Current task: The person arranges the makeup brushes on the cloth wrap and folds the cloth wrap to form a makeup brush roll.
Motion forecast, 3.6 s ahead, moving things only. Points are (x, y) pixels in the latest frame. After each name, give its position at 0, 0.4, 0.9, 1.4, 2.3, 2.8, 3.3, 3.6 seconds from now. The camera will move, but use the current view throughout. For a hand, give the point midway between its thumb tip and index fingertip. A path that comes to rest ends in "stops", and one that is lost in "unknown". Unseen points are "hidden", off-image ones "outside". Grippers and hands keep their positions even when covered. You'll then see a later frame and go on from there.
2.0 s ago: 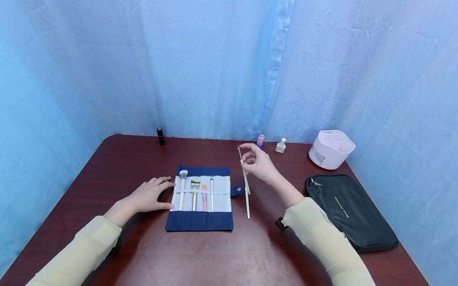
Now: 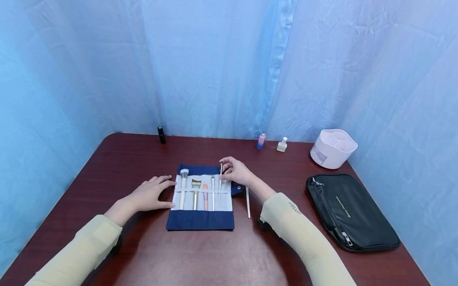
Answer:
thin white makeup brush with small dark tip: (220, 184) (219, 191) (218, 196) stops
slim white eyeshadow brush: (248, 199) (248, 199) (248, 199) (248, 199) (248, 199) (260, 196) (262, 193) (264, 185)
right hand: (224, 169) (224, 176) (223, 183) (232, 175) (246, 183) (249, 184) (250, 181) (252, 176)

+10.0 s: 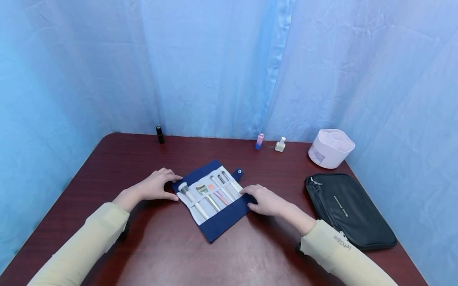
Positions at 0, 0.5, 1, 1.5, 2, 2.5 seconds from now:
navy blue cloth brush wrap: (213, 198) (214, 198) (215, 197) (216, 195) (221, 196) (225, 196)
thin white makeup brush with small dark tip: (228, 188) (229, 187) (228, 183) (225, 181) stops
slim white eyeshadow brush: (232, 184) (232, 181) (231, 179) (226, 176) stops
left hand: (185, 188) (189, 184) (187, 187) (189, 192) (194, 196) (198, 201)
right hand: (247, 198) (241, 199) (243, 198) (245, 192) (247, 187) (248, 181)

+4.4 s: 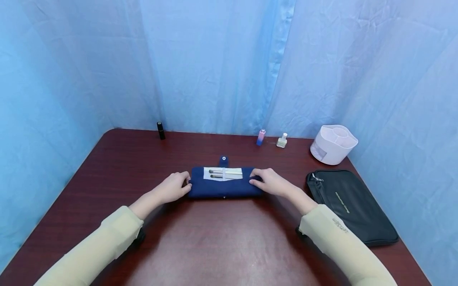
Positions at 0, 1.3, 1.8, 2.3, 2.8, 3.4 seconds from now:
left hand: (194, 183) (210, 193) (210, 192) (206, 184) (205, 178) (207, 175)
right hand: (253, 180) (249, 192) (253, 188) (252, 181) (250, 175) (250, 176)

